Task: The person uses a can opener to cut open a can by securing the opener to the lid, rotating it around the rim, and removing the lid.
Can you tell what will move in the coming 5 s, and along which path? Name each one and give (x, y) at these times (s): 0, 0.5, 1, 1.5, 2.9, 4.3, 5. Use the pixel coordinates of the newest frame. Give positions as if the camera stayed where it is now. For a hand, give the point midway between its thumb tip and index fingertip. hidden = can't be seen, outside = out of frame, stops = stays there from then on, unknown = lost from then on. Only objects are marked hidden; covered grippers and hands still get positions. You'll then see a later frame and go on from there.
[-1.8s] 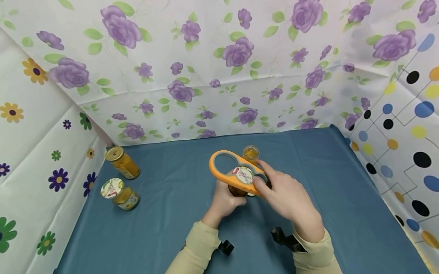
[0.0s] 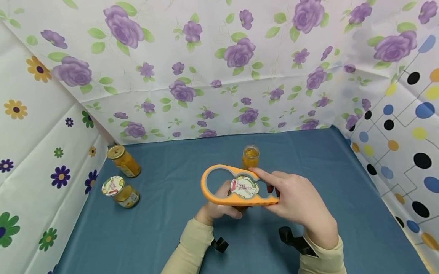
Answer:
orange jar opener: (238, 186) (239, 186) (254, 163) (269, 153) (266, 155) (257, 157) (240, 172)
glass jar of brown food: (240, 204) (241, 204) (231, 182) (220, 168) (218, 160) stops
white printed jar lid: (244, 187) (245, 187) (260, 166) (274, 157) (271, 158) (262, 162) (247, 175)
left hand: (246, 201) (246, 201) (240, 185) (227, 166) (221, 157) (194, 157) (229, 165)
right hand: (251, 186) (253, 184) (268, 167) (280, 161) (277, 161) (269, 164) (257, 175)

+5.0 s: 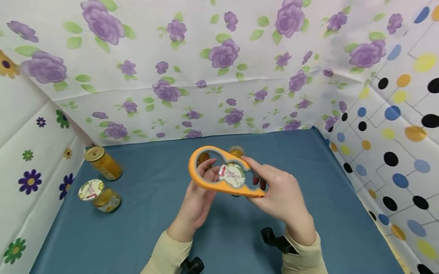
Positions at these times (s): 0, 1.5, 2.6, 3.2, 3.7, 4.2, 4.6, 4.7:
orange jar opener: (226, 172) (221, 182) (219, 191) (218, 192) (218, 194) (218, 195) (220, 198) (220, 199)
white printed jar lid: (232, 175) (227, 183) (225, 190) (224, 192) (225, 194) (225, 194) (228, 196) (229, 195)
left hand: (215, 165) (220, 177) (223, 182) (220, 187) (222, 184) (223, 184) (227, 189) (227, 190)
right hand: (242, 175) (235, 181) (231, 185) (230, 186) (230, 188) (229, 189) (232, 189) (233, 188)

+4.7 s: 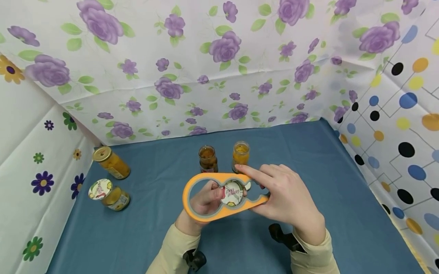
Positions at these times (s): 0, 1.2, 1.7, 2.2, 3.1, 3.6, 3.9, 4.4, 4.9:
orange jar opener: (225, 196) (249, 163) (248, 163) (243, 161) stops
white printed jar lid: (232, 193) (207, 183) stops
left hand: (230, 188) (209, 181) (212, 184) (213, 185) (207, 180) (169, 168) (111, 170) (90, 181) (118, 184)
right hand: (237, 186) (260, 163) (260, 163) (256, 162) stops

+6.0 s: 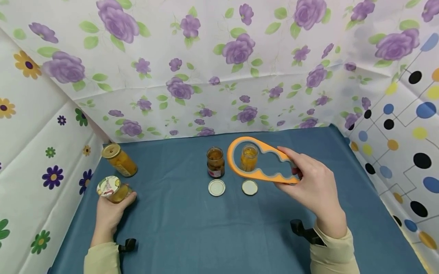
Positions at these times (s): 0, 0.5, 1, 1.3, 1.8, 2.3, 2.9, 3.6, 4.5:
orange jar opener: (261, 161) (261, 162) (258, 164) (246, 166) (220, 177) (219, 178) (222, 183) (226, 188) (218, 178)
short glass jar of yellow food: (119, 192) (115, 191) (127, 183) (157, 180) (209, 182) (220, 191) (223, 191) hidden hidden
white and yellow printed jar lid: (108, 186) (104, 185) (118, 177) (151, 171) (211, 173) (223, 179) (225, 184) (230, 187) (223, 177)
left hand: (131, 186) (129, 184) (143, 178) (171, 176) (219, 176) (226, 180) (230, 184) (234, 189) (231, 178)
right hand: (273, 164) (273, 164) (270, 166) (259, 169) (233, 172) (227, 170) (231, 174) (230, 174) (225, 178)

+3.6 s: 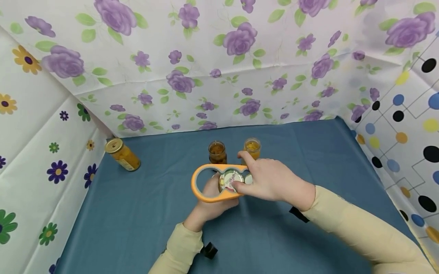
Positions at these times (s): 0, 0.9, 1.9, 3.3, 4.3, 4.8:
orange jar opener: (227, 183) (220, 173) (220, 176) (220, 182) (220, 163) (232, 156)
short glass jar of yellow food: hidden hidden (222, 190) hidden (210, 180) (187, 164)
white and yellow printed jar lid: (231, 182) (225, 173) (225, 176) (227, 180) (227, 165) (239, 159)
left hand: (236, 184) (233, 173) (234, 181) (236, 187) (221, 181) (199, 166)
right hand: (232, 169) (226, 173) (228, 177) (229, 180) (230, 166) (241, 161)

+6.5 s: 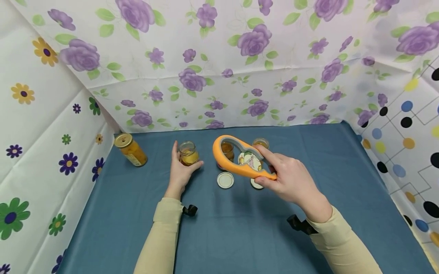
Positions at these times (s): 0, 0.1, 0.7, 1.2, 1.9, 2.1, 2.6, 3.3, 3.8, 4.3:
orange jar opener: (244, 158) (243, 158) (243, 159) (239, 162) (230, 164) (227, 169) (227, 175) (227, 179) (227, 181) (231, 186)
white and yellow printed jar lid: (250, 162) (249, 162) (248, 163) (245, 165) (235, 169) (233, 172) (232, 177) (233, 179) (234, 182) (237, 187)
left hand: (187, 151) (186, 150) (180, 148) (165, 146) (217, 161) (224, 165) (227, 166) (229, 171) (229, 174) (235, 182)
right hand: (252, 163) (251, 163) (250, 164) (246, 167) (238, 169) (236, 172) (235, 176) (235, 179) (233, 180) (238, 181)

